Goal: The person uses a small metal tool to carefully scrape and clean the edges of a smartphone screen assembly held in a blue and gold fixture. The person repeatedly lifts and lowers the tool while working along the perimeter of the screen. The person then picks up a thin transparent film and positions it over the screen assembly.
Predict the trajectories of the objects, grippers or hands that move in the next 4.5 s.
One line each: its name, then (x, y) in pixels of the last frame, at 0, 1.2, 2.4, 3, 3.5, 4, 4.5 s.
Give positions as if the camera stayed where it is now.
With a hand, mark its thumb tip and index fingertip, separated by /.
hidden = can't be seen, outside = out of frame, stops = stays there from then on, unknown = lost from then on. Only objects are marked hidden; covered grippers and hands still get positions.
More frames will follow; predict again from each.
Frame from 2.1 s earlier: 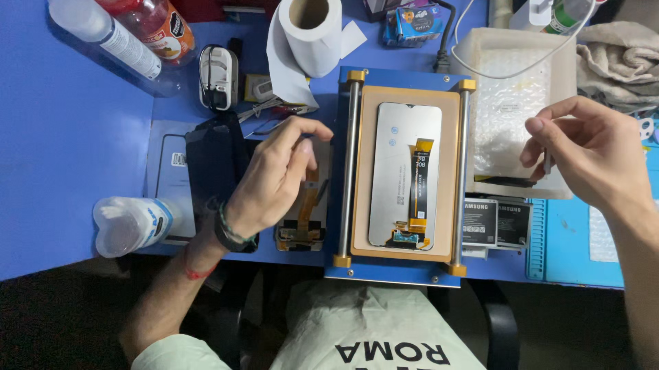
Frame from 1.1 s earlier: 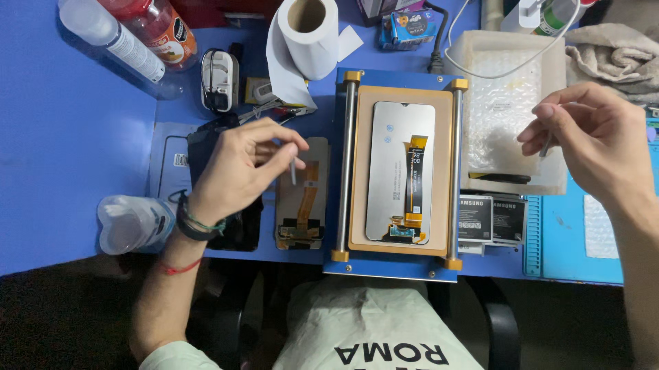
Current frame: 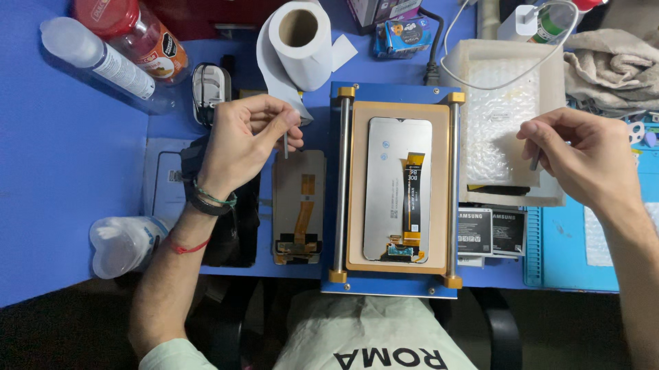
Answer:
small metal rod handle: (535, 158) (538, 160) (541, 165) (561, 170) (571, 173) (545, 167) (519, 161)
left hand: (300, 116)/(299, 119) (293, 114)/(292, 120) (296, 120)/(292, 122) (314, 121)/(316, 119) (334, 122)/(331, 125) (300, 121)/(300, 124) (267, 119)/(267, 122)
right hand: (526, 121)/(520, 141) (528, 123)/(523, 140) (526, 131)/(530, 146) (543, 132)/(544, 149) (555, 133)/(557, 148) (521, 131)/(529, 147) (492, 128)/(504, 145)

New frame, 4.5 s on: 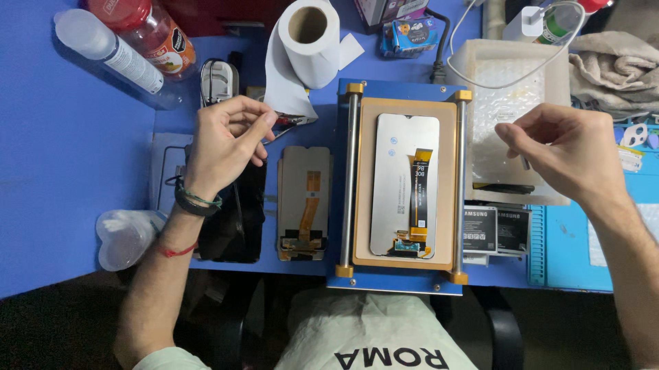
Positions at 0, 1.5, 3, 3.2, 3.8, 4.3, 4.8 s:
small metal rod handle: (524, 160) (538, 161) (575, 177) (551, 170) (511, 160) (548, 178) (583, 186)
left hand: (275, 115)/(275, 118) (292, 125)/(292, 131) (332, 129)/(328, 132) (309, 132)/(305, 137) (267, 126)/(262, 130) (308, 130)/(304, 135) (341, 125)/(338, 128)
right hand: (498, 127)/(509, 144) (510, 128)/(520, 148) (547, 140)/(559, 159) (525, 134)/(539, 156) (490, 126)/(505, 150) (526, 147)/(541, 167) (560, 149)/(577, 170)

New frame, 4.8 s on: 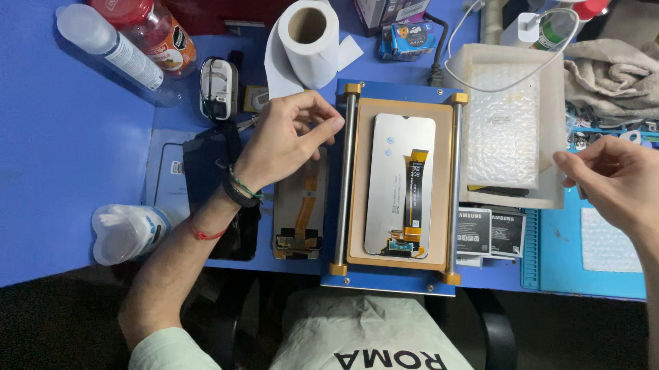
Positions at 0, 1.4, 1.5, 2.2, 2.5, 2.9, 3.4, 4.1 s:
small metal rod handle: (580, 189) (521, 172) (533, 179) (572, 194) (550, 179) (510, 164) (495, 162) (492, 172)
small metal rod handle: hidden hidden hidden hidden hidden (267, 169) (236, 175) (238, 170)
left hand: (342, 122)/(338, 125) (284, 134)/(280, 139) (298, 135)/(295, 141) (333, 124)/(329, 128) (314, 135)/(308, 142) (282, 141)/(276, 148) (248, 147)/(243, 152) (254, 137)/(252, 142)
right hand: (558, 152)/(574, 172) (500, 139)/(515, 161) (510, 146)/(525, 168) (550, 155)/(563, 176) (533, 145)/(541, 162) (489, 130)/(501, 149) (473, 131)/(485, 150) (484, 141)/(494, 163)

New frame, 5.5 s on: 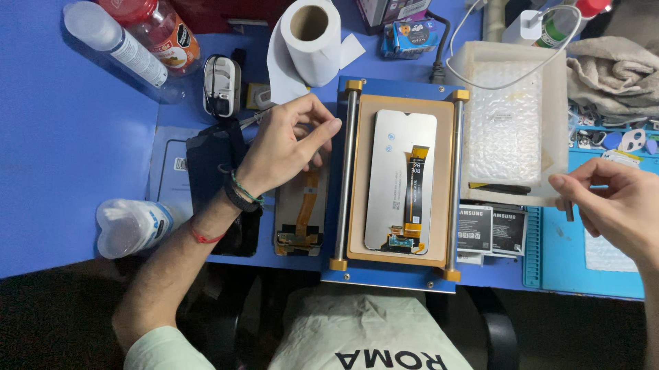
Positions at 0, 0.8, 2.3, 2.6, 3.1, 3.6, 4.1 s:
small metal rod handle: (568, 209) (548, 178) (478, 166) (485, 175) (504, 191) (529, 210) (553, 222)
left hand: (339, 123)/(331, 129) (320, 137)/(310, 143) (241, 152)/(239, 157) (250, 149)/(247, 154) (284, 153)/(278, 161) (312, 151)/(306, 157) (336, 143)/(328, 149)
right hand: (554, 175)/(563, 195) (544, 145)/(548, 161) (471, 136)/(477, 158) (478, 146)/(488, 164) (495, 163)/(506, 181) (523, 182)/(535, 202) (544, 193)/(553, 209)

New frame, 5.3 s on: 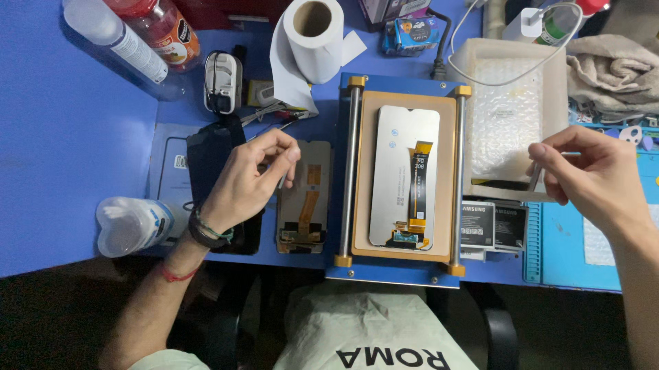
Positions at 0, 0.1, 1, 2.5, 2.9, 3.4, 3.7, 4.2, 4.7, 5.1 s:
small metal rod handle: (534, 178) (524, 176) (479, 171) (556, 223) (561, 216) (531, 190) (497, 179) (479, 170) (486, 188) (515, 213)
small metal rod handle: (281, 181) (274, 181) (230, 179) (315, 179) (302, 181) (287, 184) (255, 195) (229, 193) (237, 194) hidden
left hand: (296, 151)/(296, 161) (289, 153)/(289, 163) (236, 147)/(236, 156) (342, 137)/(332, 148) (342, 135)/(333, 145) (302, 151)/(297, 161) (271, 163)/(266, 173) (239, 162)/(236, 172) (252, 155)/(251, 166) (297, 158)/(290, 168)
right hand: (532, 148)/(539, 164) (519, 147)/(524, 160) (474, 141)/(480, 157) (551, 194)/(554, 209) (563, 184)/(561, 199) (528, 162)/(534, 173) (492, 151)/(497, 167) (472, 141)/(478, 159) (478, 161)/(485, 181) (507, 184)/(518, 208)

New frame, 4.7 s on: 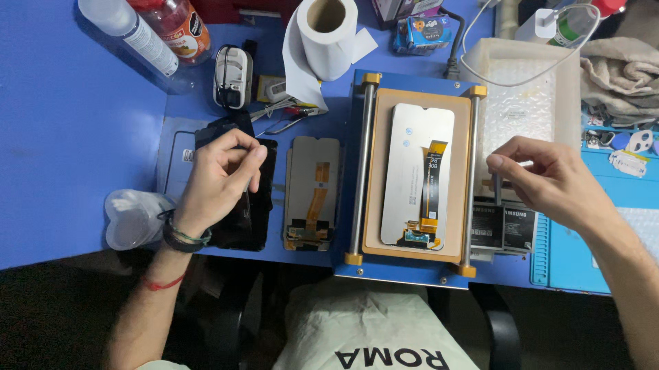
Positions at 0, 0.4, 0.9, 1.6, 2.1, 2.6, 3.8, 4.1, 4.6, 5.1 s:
small metal rod handle: (497, 189) (525, 215) (557, 238) (565, 208) (519, 190) (482, 180) (541, 233) (558, 241) (567, 220) (523, 200)
left hand: (263, 150)/(261, 161) (308, 155)/(301, 164) (351, 142)/(341, 153) (345, 144)/(338, 155) (289, 164)/(287, 175) (246, 169)/(244, 179) (330, 156)/(322, 164) (355, 148)/(344, 157) (347, 150)/(337, 159) (290, 173)/(286, 179)
right hand: (490, 161)/(496, 182) (518, 186)/(528, 209) (551, 211)/(554, 227) (566, 174)/(567, 196) (516, 160)/(519, 179) (478, 153)/(486, 170) (537, 204)/(546, 225) (556, 214)/(558, 231) (564, 190)/(567, 208) (521, 170)/(525, 189)

